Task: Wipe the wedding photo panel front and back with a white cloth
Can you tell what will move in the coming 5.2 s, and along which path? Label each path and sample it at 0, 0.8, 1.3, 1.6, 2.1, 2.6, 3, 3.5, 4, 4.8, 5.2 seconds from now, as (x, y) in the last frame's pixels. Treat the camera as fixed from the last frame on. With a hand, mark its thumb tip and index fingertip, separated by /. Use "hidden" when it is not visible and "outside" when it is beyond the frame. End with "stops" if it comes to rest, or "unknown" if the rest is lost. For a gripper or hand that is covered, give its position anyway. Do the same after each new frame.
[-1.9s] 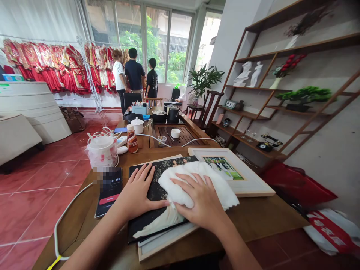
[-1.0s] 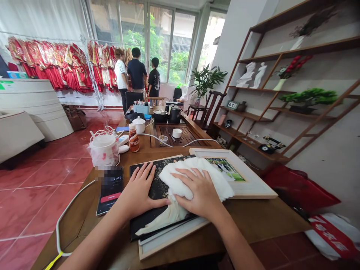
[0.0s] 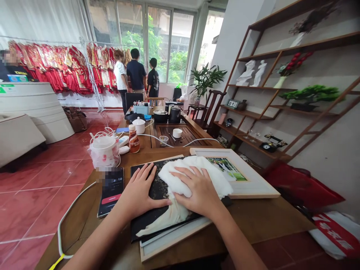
white cloth: (195, 178) (195, 177) (203, 189) (194, 177) (204, 190) (197, 182) (198, 185) (197, 185) (192, 179) (196, 185) (192, 180)
right hand: (177, 193)/(171, 175) (177, 191)/(171, 173) (186, 209)/(176, 187) (177, 192)/(170, 174) (185, 209)/(176, 187) (180, 200)/(171, 181) (181, 203)/(172, 183) (180, 205)/(171, 184) (175, 196)/(168, 178) (179, 204)/(170, 183) (175, 199)/(168, 180)

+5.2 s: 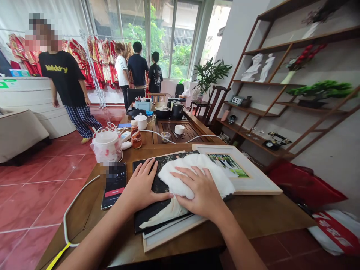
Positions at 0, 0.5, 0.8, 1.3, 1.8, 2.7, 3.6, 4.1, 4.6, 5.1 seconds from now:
white cloth: (196, 176) (199, 180) (197, 176) (201, 182) (202, 183) (205, 183) (205, 185) (199, 174) (207, 188) (201, 178)
right hand: (178, 194)/(171, 175) (180, 196)/(173, 177) (179, 192)/(172, 174) (183, 198)/(174, 179) (184, 201)/(175, 182) (187, 201)/(178, 181) (187, 205)/(178, 183) (181, 187)/(175, 170) (190, 207)/(178, 185) (186, 199)/(175, 176)

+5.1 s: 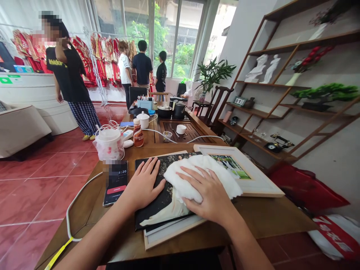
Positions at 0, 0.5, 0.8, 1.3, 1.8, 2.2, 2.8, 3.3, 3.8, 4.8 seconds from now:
white cloth: (202, 178) (202, 176) (203, 179) (201, 175) (209, 185) (200, 173) (204, 178) (209, 185) (200, 175) (206, 181)
right hand: (187, 197)/(177, 175) (186, 190)/(177, 170) (189, 197)/(179, 176) (187, 190)/(178, 171) (194, 204)/(182, 182) (185, 189)/(177, 170) (189, 194)/(180, 175) (195, 204)/(183, 183) (185, 188)/(177, 171) (189, 197)/(180, 177)

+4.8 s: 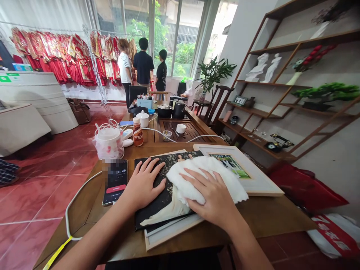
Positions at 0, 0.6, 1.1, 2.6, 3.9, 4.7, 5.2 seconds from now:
white cloth: (206, 181) (201, 174) (212, 186) (213, 188) (201, 173) (199, 171) (220, 196)
right hand: (190, 197)/(181, 177) (183, 187)/(177, 168) (192, 200)/(184, 179) (194, 203)/(186, 181) (181, 184)/(176, 167) (180, 182)/(175, 165) (201, 211)/(193, 190)

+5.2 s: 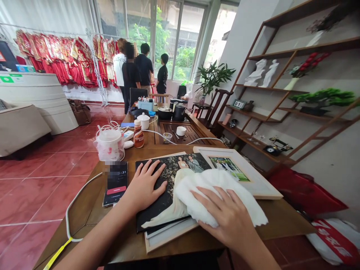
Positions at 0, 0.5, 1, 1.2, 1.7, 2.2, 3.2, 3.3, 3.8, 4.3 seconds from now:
white cloth: (220, 198) (241, 170) (287, 171) stops
dark wedding photo panel with white back and stand: (180, 192) (180, 192) (180, 192) (180, 192) (180, 192) (181, 189) (191, 172) (192, 171) (192, 165) (238, 147)
left hand: (166, 183)/(168, 166) (166, 183)/(168, 165) (167, 180)/(169, 164) (167, 178)/(169, 164) (166, 172)/(163, 159) (178, 158)/(171, 160) (174, 142)/(171, 146) (173, 141)/(171, 145) (172, 136)/(174, 134) (173, 133)/(178, 134)
right hand: (201, 213)/(194, 192) (221, 165)/(218, 154) (215, 171)/(214, 152) (190, 206)/(182, 174) (181, 223)/(172, 182) (181, 225)/(175, 182) (203, 204)/(188, 192) (203, 202)/(188, 191) (210, 193)/(202, 188) (233, 159)/(227, 145)

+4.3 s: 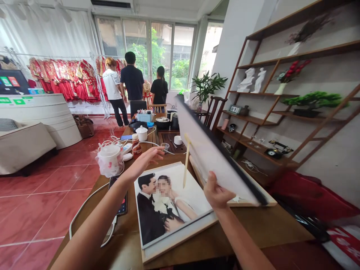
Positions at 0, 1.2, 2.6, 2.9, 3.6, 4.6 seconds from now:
white cloth: (237, 184) (237, 184) (237, 184) (237, 184) (217, 172) (182, 155)
dark wedding photo panel with white back and stand: (217, 159) (174, 196) (173, 195) (171, 196) stops
left hand: (159, 150)/(166, 149) (159, 169)/(157, 166) unknown
right hand: (209, 171)/(207, 158) (198, 198)/(185, 191) (193, 209)/(198, 220) (192, 210)/(194, 223) (213, 180)/(213, 162) (182, 191)/(177, 169)

